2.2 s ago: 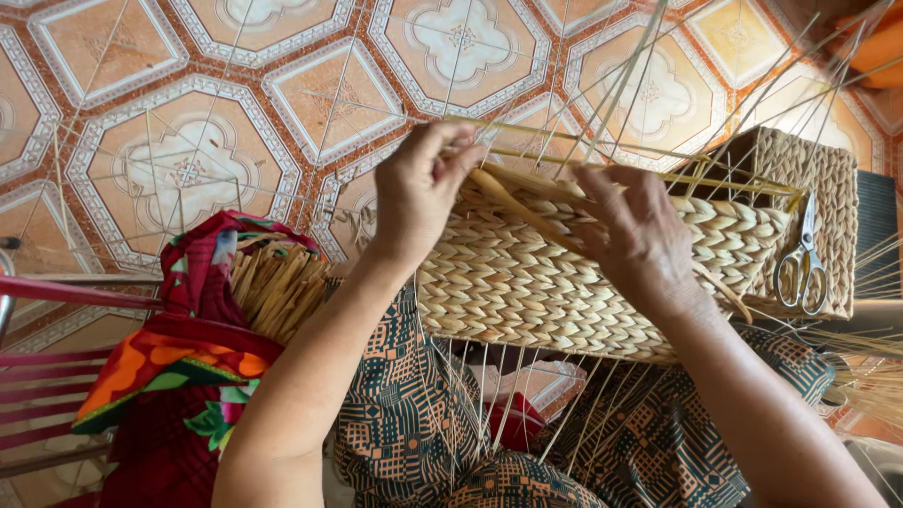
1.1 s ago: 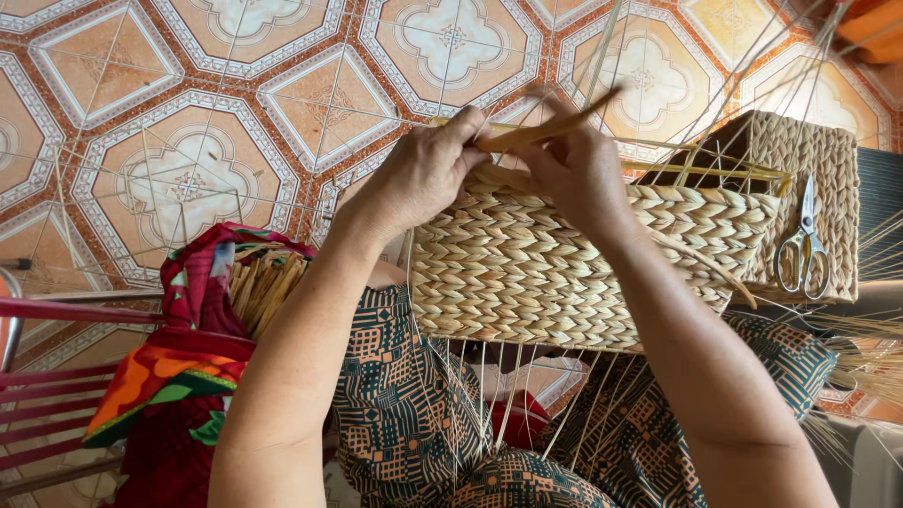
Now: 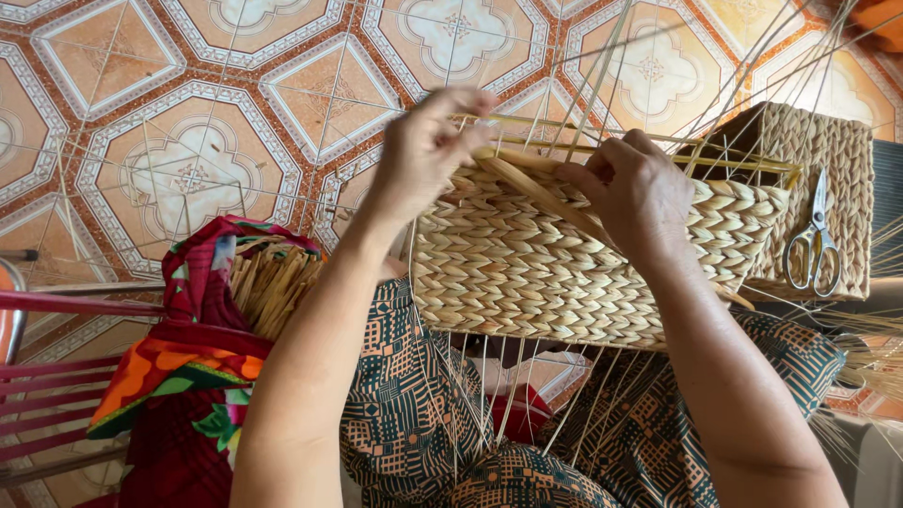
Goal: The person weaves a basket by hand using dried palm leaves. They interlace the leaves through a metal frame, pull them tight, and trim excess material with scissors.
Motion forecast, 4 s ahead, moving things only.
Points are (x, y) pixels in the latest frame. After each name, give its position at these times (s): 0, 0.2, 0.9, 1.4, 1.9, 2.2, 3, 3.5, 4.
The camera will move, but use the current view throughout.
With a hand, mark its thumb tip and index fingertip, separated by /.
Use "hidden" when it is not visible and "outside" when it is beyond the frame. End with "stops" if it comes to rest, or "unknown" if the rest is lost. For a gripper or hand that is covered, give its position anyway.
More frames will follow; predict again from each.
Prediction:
long pale dried palm leaf: (578, 219) (584, 233) (594, 254) (592, 250) (604, 244) (585, 231) (584, 229) (595, 235) (608, 182)
short dried palm leaf: (533, 161) (558, 174) (546, 167) (546, 167) (546, 167) (541, 156) (541, 180) (552, 180) hidden
left hand: (477, 126)/(481, 113) (404, 125)/(403, 130) (394, 141)/(418, 134) (399, 160)/(408, 198) (454, 147)/(461, 153) (457, 158)/(458, 152) (442, 148)/(412, 122) (454, 155)/(437, 142) (512, 168)/(507, 152)
right hand: (568, 176)/(601, 176) (622, 193)/(645, 186) (639, 247)/(643, 248) (640, 242)/(646, 247) (636, 231)/(641, 224) (590, 180)/(605, 164) (601, 204)/(620, 204) (616, 218)/(635, 204) (606, 189)/(616, 185)

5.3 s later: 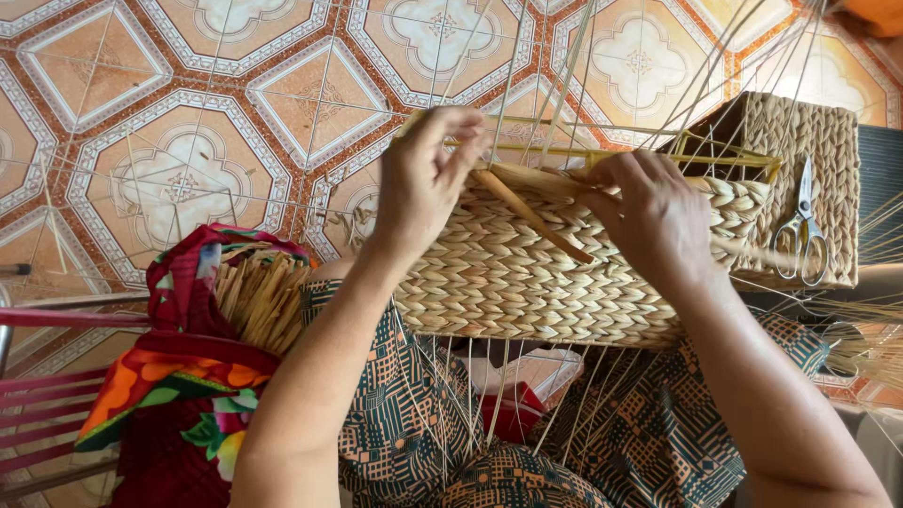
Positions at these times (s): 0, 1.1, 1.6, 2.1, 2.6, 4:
long pale dried palm leaf: (593, 193) (693, 306) (568, 254) (579, 253) (650, 193) (637, 166)
short dried palm leaf: (533, 219) (559, 124) (558, 179) (568, 175) hidden (541, 222)
left hand: (484, 144)/(485, 134) (502, 145)/(504, 142) (522, 160)/(532, 160) (510, 159)/(490, 134) (536, 183)/(533, 174) (533, 176)/(546, 167)
right hand: (579, 198)/(587, 185) (516, 173)/(528, 170) (566, 190)/(578, 175) (588, 209)/(609, 193) (601, 198)/(606, 188) (603, 187)/(617, 154)

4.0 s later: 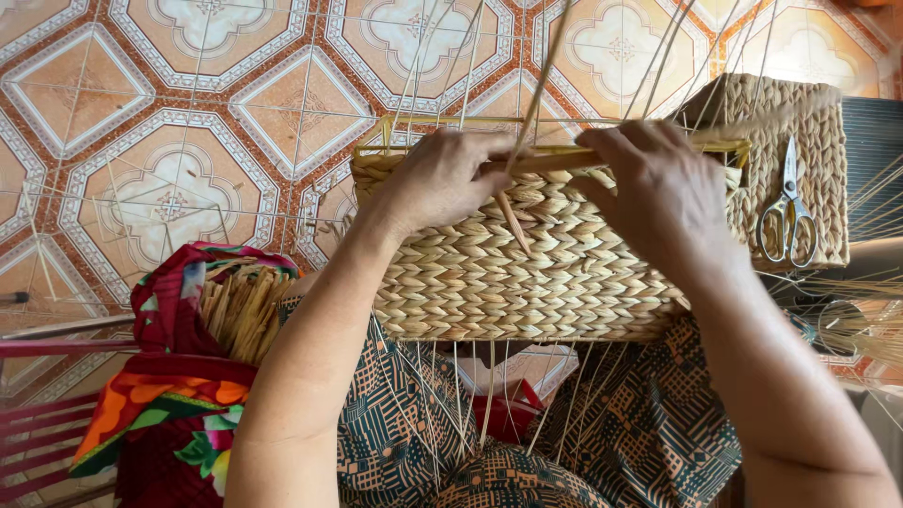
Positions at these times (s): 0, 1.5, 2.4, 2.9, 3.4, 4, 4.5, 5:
partly woven basket on metal frame: (536, 243) (538, 245) (557, 240) (559, 231) (561, 222) (543, 241) (535, 246) (537, 250)
long pale dried palm leaf: (607, 155) (682, 286) (602, 224) (602, 224) (602, 224) (602, 224) (624, 249) (687, 219)
short dried palm leaf: (511, 220) (549, 149) hidden hidden hidden hidden hidden hidden
long tan dried palm leaf: hidden hidden hidden hidden (256, 272) (636, 248) (687, 251) (747, 255)
left hand: (507, 172)/(519, 162) (514, 149)/(521, 145) (240, 234)/(231, 211) (258, 316)/(249, 312) (259, 271)/(254, 264) (572, 242)/(574, 213) (534, 176)/(533, 163) (523, 196)/(522, 188)
right hand: (576, 179)/(587, 145) (536, 169)/(538, 165) (694, 200)/(691, 191) unknown

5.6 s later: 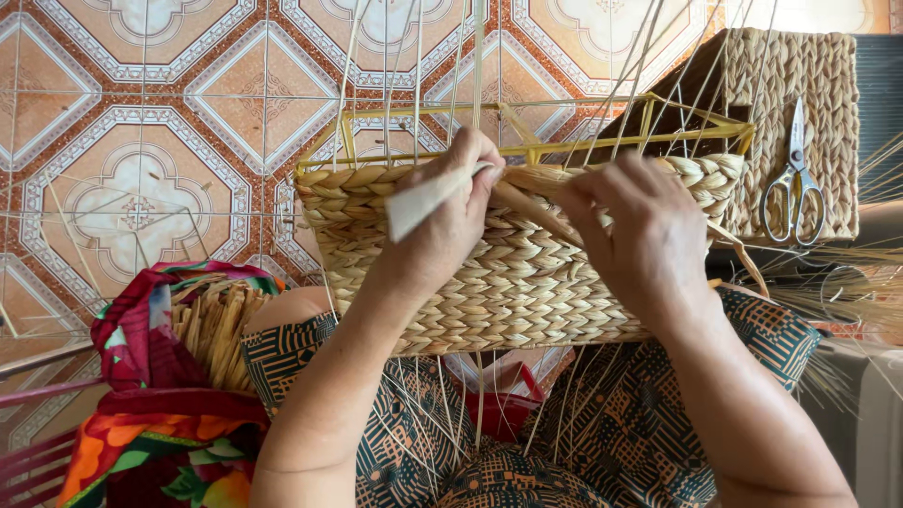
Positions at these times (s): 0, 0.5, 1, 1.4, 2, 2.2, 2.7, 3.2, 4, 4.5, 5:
long pale dried palm leaf: (564, 179) (619, 232) stops
long tan dried palm leaf: (564, 230) (652, 139) (629, 312) (562, 216) (561, 183) (582, 105) (572, 96) (563, 121) (535, 165) (523, 164) (517, 164)
left hand: (501, 163)/(488, 162) (532, 176)/(524, 164) (522, 205)/(520, 188) (519, 205)/(517, 186) (509, 195)/(509, 176) (513, 195)/(511, 180) (507, 191)/(504, 176) (509, 191)/(506, 178) (512, 192)/(488, 193) (496, 181)/(496, 167) (501, 172)/(493, 160)
right hand: (547, 211)/(568, 198) (681, 127)/(687, 116) (648, 297)/(646, 295) (541, 186)/(545, 175) (633, 201)/(612, 202) (656, 123)/(671, 69) (635, 88)/(630, 83) (546, 148)/(532, 140) (576, 136)/(565, 137) (534, 153)/(532, 162) (545, 159)/(534, 158)

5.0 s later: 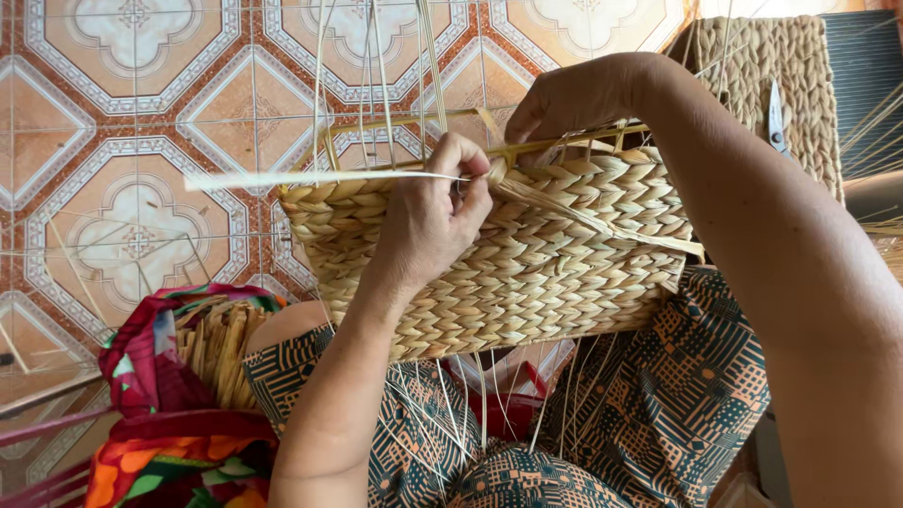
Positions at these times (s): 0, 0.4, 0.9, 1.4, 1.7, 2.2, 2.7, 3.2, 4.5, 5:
long pale dried palm leaf: (595, 226) (595, 226) (595, 226) (595, 226) (595, 226) (579, 245) (546, 219) (562, 238) (628, 127) (609, 78)
long tan dried palm leaf: (501, 167) (620, 135) (598, 141) (588, 146) (565, 146) (560, 145) (617, 252) (653, 225) (652, 161) (576, 224)
left hand: (483, 175)/(474, 165) (462, 173)/(458, 159) (544, 165)/(537, 154) (523, 180)/(517, 171) (490, 185)/(491, 151) (480, 167)/(482, 156) (644, 300)/(654, 306) (435, 187)/(458, 159) (487, 144)/(492, 138) (489, 144)/(490, 146)
right hand: (528, 159)/(518, 158) (566, 153)/(553, 160) (554, 117)/(554, 140) (650, 58)/(623, 46) (657, 176)/(632, 181) (562, 197)/(545, 185) (543, 223)/(530, 181) (603, 188)/(565, 181) (553, 148)/(540, 117) (647, 137)/(624, 141)

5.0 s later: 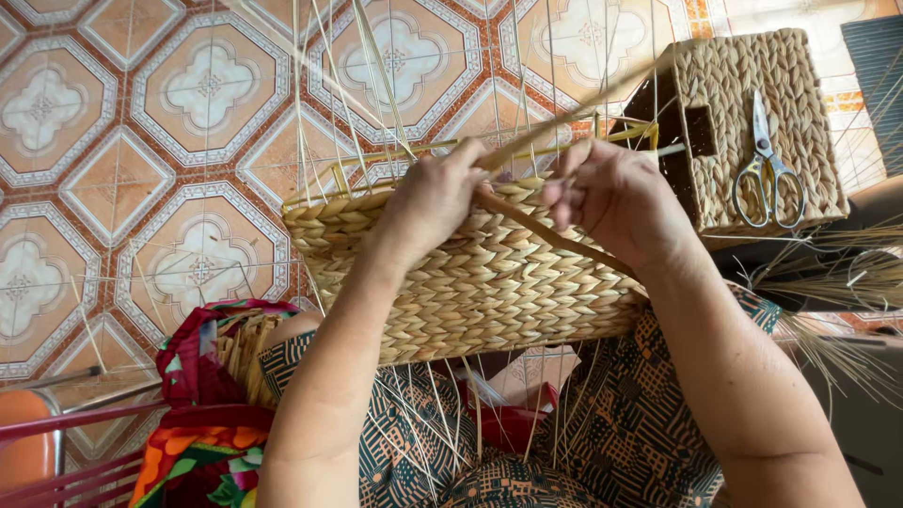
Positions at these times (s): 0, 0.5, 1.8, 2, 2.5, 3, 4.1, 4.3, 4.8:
long pale dried palm leaf: (578, 110) (560, 187) (563, 227) (581, 230) (554, 216) (670, 145) (593, 178) stops
long tan dried palm leaf: (564, 243) (581, 254) (593, 147) (582, 172) (568, 182) (672, 197) (623, 242) (621, 246) (611, 113)
left hand: (478, 173)/(479, 175) (482, 163)/(495, 164) (516, 174)/(514, 171) (516, 180)/(524, 171) (499, 176)/(496, 153) (516, 172)/(514, 165) (536, 166)/(545, 155) (511, 163)/(503, 148) (548, 169)/(543, 164)
right hand: (594, 159)/(576, 163) (577, 189)/(583, 175) (558, 190)/(565, 157) (579, 190)/(601, 169) (574, 224)/(579, 208) (542, 187)/(537, 175) (623, 185)/(637, 174) (627, 181)/(638, 170) (646, 149)/(612, 166)

